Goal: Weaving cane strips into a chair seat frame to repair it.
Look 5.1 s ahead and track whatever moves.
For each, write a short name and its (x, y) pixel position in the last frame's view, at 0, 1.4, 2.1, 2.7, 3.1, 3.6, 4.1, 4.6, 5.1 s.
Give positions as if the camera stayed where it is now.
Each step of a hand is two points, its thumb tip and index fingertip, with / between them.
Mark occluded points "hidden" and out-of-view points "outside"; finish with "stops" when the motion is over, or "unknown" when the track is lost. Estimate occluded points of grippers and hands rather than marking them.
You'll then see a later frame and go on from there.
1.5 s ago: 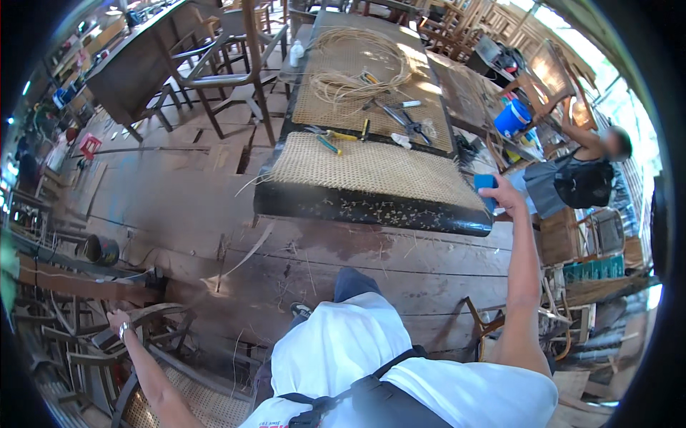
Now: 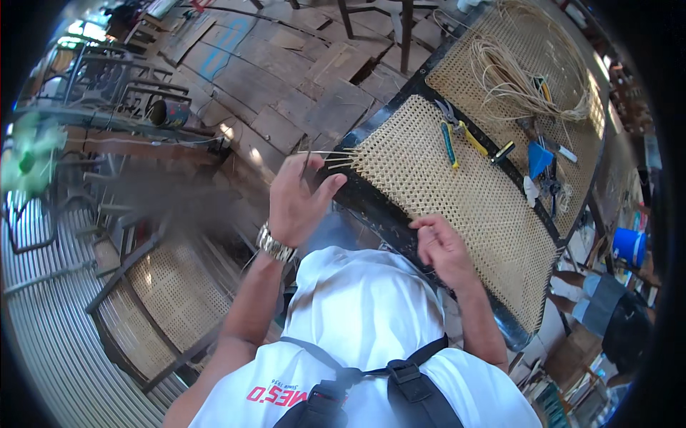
small metal weaving tool: (308, 163) (348, 121) (387, 140) (354, 162) (353, 163) (353, 165) (352, 167) (349, 166) (346, 166)
thin cane strip: (334, 153) (358, 163) (372, 167) (365, 174) (365, 174) (363, 174) (361, 173) (360, 170) (358, 168)
left hand: (338, 178)/(323, 167) (366, 143)/(363, 146) (381, 158)/(378, 152) (348, 155)/(340, 150) (339, 154)/(338, 152) (350, 160)/(342, 155) (346, 169)/(338, 162) (348, 166)/(339, 161) (341, 165)/(333, 160)
right hand: (418, 232)/(411, 230) (369, 194)/(368, 195) (375, 186)/(381, 183) (381, 193)/(384, 194) (378, 192)/(379, 197) (377, 188)/(379, 195) (372, 185)/(377, 191) (371, 185)/(374, 191) (373, 181)/(379, 189)

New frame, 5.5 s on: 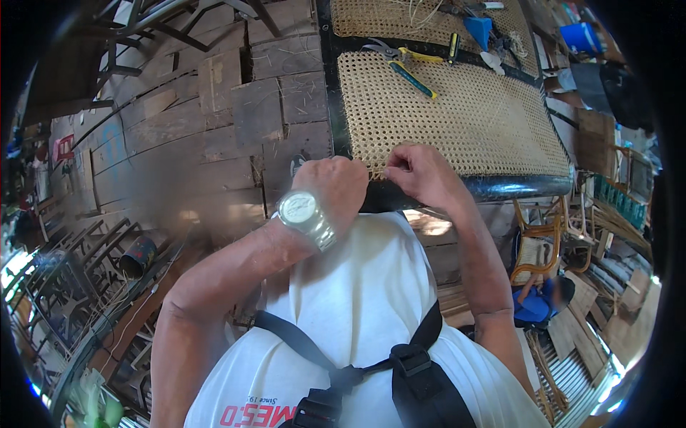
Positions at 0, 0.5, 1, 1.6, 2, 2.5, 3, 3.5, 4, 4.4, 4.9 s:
small metal weaving tool: hidden hidden hidden hidden hidden (355, 166) (352, 145) (348, 121) (348, 161) (356, 163) (366, 165)
thin cane strip: (376, 173) (377, 171) (372, 172) (368, 170) (365, 172) (374, 173) (377, 176) (369, 161) (367, 166) (369, 168) (363, 165)
left hand: (347, 184)/(345, 181) (350, 174)/(348, 174) (348, 177)/(344, 173) (350, 172)/(343, 167) (350, 170)/(338, 169) (361, 177)/(347, 167) (314, 103)/(301, 103) (350, 141)/(334, 135) (337, 156)/(327, 155) (340, 166)/(333, 161) (361, 159)/(337, 157)
right hand: (392, 172)/(395, 171) (391, 170)/(393, 170) (389, 170)/(393, 166) (382, 170)/(386, 167) (384, 176)/(386, 173) (386, 177)/(389, 175) (431, 220)/(440, 211) (387, 162)/(384, 163) (388, 166)/(393, 170) (390, 168)/(392, 170) (375, 168)/(379, 169)

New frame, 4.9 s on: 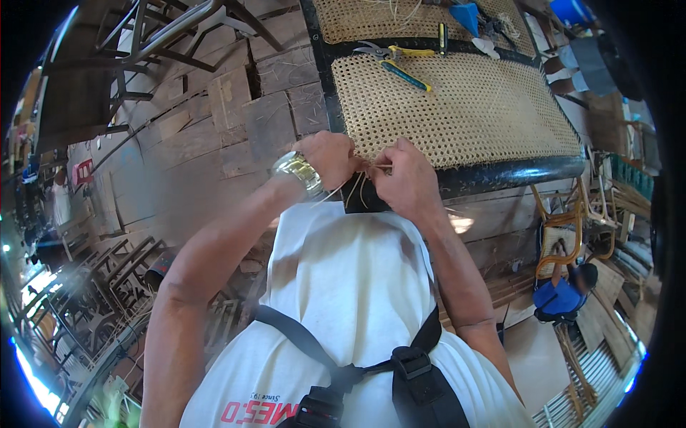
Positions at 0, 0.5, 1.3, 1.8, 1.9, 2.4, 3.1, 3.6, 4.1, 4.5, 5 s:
small metal weaving tool: (370, 166) hidden hidden (291, 136) (293, 133) (281, 131) (262, 128) (319, 138) (327, 145) stops
thin cane strip: (367, 166) (347, 146) (357, 173) (369, 169) (371, 170) (367, 172) (363, 167) (380, 176) (377, 175) (373, 171) (356, 153)
left hand: (364, 160)/(341, 160) (309, 112)/(277, 116) (310, 178)/(286, 172) (292, 127)/(272, 124) (295, 123)/(275, 121) (265, 93)/(277, 126) (290, 116)/(296, 120) (343, 142)/(338, 147) (346, 154)/(339, 154) (346, 153)/(341, 156) (352, 148)/(355, 158)
right hand: (378, 168)/(383, 168) (369, 152)/(366, 145) (369, 165)/(364, 160) (420, 203)/(432, 199) (413, 207)/(429, 205) (421, 211)/(421, 204) (408, 203)/(414, 211) (447, 216)/(456, 234) (424, 177)/(439, 168) (396, 185)/(406, 170) (360, 161)/(364, 155)

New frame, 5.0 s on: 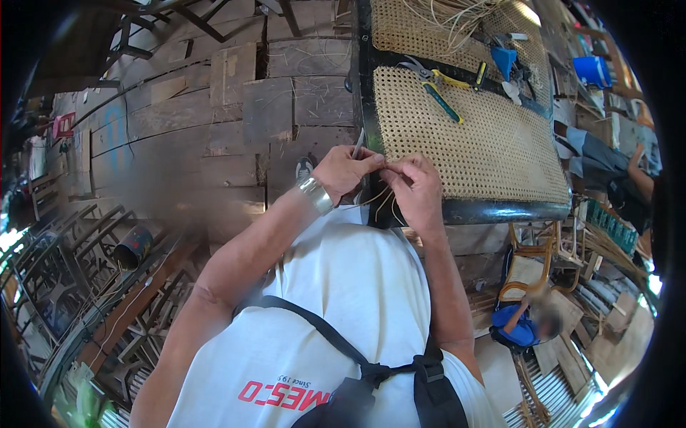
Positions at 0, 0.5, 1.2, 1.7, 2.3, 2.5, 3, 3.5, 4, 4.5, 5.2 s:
black and yellow screwdriver: (481, 71) (481, 71) (481, 71) (481, 71) (481, 71) (481, 71) (481, 71) (481, 71) (476, 68) (496, 92) (420, 139)
small metal weaving tool: (357, 148) (354, 157) (359, 158) (362, 162) (362, 162) (357, 160) (349, 144) (351, 145) (347, 155) (341, 142) hidden
thin cane strip: (386, 167) (388, 174) (384, 171) (383, 171) (404, 190) (403, 190) (403, 191) (416, 207) stops
left hand: (379, 160)/(377, 169) (379, 170)/(377, 164) (380, 172)/(376, 166) (377, 171)/(376, 163) (380, 171)/(378, 165) (378, 169)/(374, 163) (370, 165)/(360, 161) (371, 172)/(350, 171) (381, 174)/(368, 167) (378, 147)/(354, 156) (391, 147)/(367, 171)
right hand: (387, 174)/(392, 169) (397, 173)/(401, 173) (395, 176)/(398, 175) (391, 173)/(397, 170) (416, 209)/(420, 213) (417, 204)/(423, 219) (418, 210)/(426, 223) (452, 197)/(462, 190) (460, 70)/(471, 76) (523, 63)/(516, 82) (426, 97)/(433, 122)

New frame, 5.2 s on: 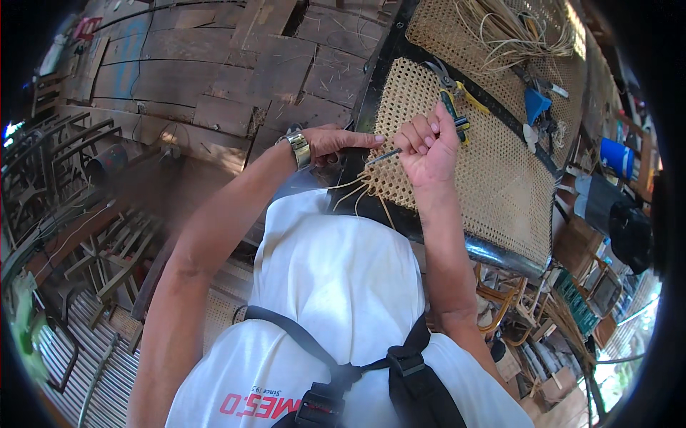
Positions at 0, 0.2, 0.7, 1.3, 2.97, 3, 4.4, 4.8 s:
black and yellow screwdriver: (416, 142) (413, 142) (376, 158) (388, 168) (516, 221) (510, 226) (398, 202) (423, 220)
small metal weaving tool: hidden hidden hidden (320, 120) hidden hidden (364, 150) (360, 168)
left hand: (382, 141)/(349, 156) (381, 139)/(358, 157) (360, 139)/(350, 148) (350, 127)/(332, 127) (354, 161)/(365, 152) (350, 163)/(362, 155) (363, 160)/(373, 154) (354, 165)/(367, 159)
right hand: (440, 103)/(436, 131) (435, 102)/(432, 130) (342, 143)/(359, 159) (390, 133)/(387, 122) (520, 238)/(511, 224) (514, 242)/(506, 228) (401, 209)/(407, 207) (414, 222)/(419, 219)

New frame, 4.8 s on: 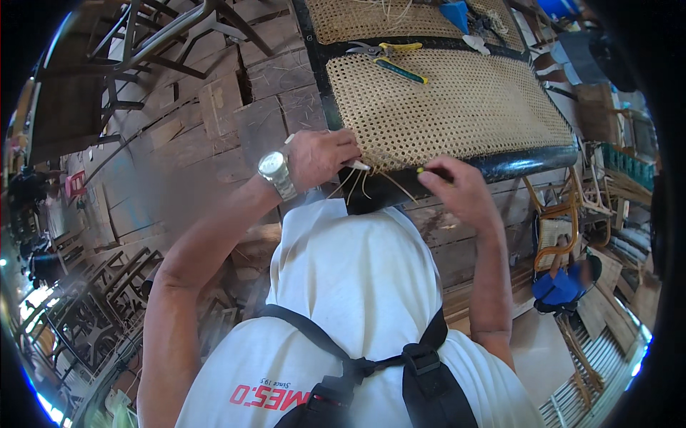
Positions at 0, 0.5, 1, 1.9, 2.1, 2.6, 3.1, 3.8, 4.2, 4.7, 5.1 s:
yellow and green handled shears: (385, 55) (385, 55) (385, 55) (385, 55) (385, 55) (380, 50) (441, 156) (446, 200) (464, 156) (461, 62) (461, 62)
black and yellow screwdriver: (427, 169) (460, 153) (418, 138) (429, 76) (439, 57) (449, 42) (449, 42) (449, 42) (449, 42) (449, 42) (449, 30)
small metal weaving tool: (354, 164) (343, 184) (335, 168) (321, 144) (318, 145) (359, 210) (371, 195) (383, 202) (350, 219) (351, 208) (351, 199)
thin cane strip: (397, 184) (397, 184) (397, 184) (397, 184) (397, 184) (397, 184) (396, 184) (412, 202) (362, 293) (330, 260) hidden
left hand: (348, 165)/(354, 153) (337, 176)/(353, 165) (359, 159)/(343, 143) (351, 153)/(332, 150) (355, 156)/(340, 152) (380, 219)/(371, 217) (398, 185)/(398, 185) (401, 188)/(402, 188) (370, 209)/(378, 212) (260, 286)/(257, 280) (384, 189)/(367, 184)
right hand: (424, 177)/(428, 173) (471, 173)/(466, 161) (394, 157)/(402, 142) (430, 99)/(435, 89) (448, 68)/(451, 58) (385, 70)/(381, 35) (465, 140)/(435, 137) (436, 186)/(425, 189) (467, 169)/(441, 137) (442, 49)/(445, 33) (448, 34)/(449, 29)

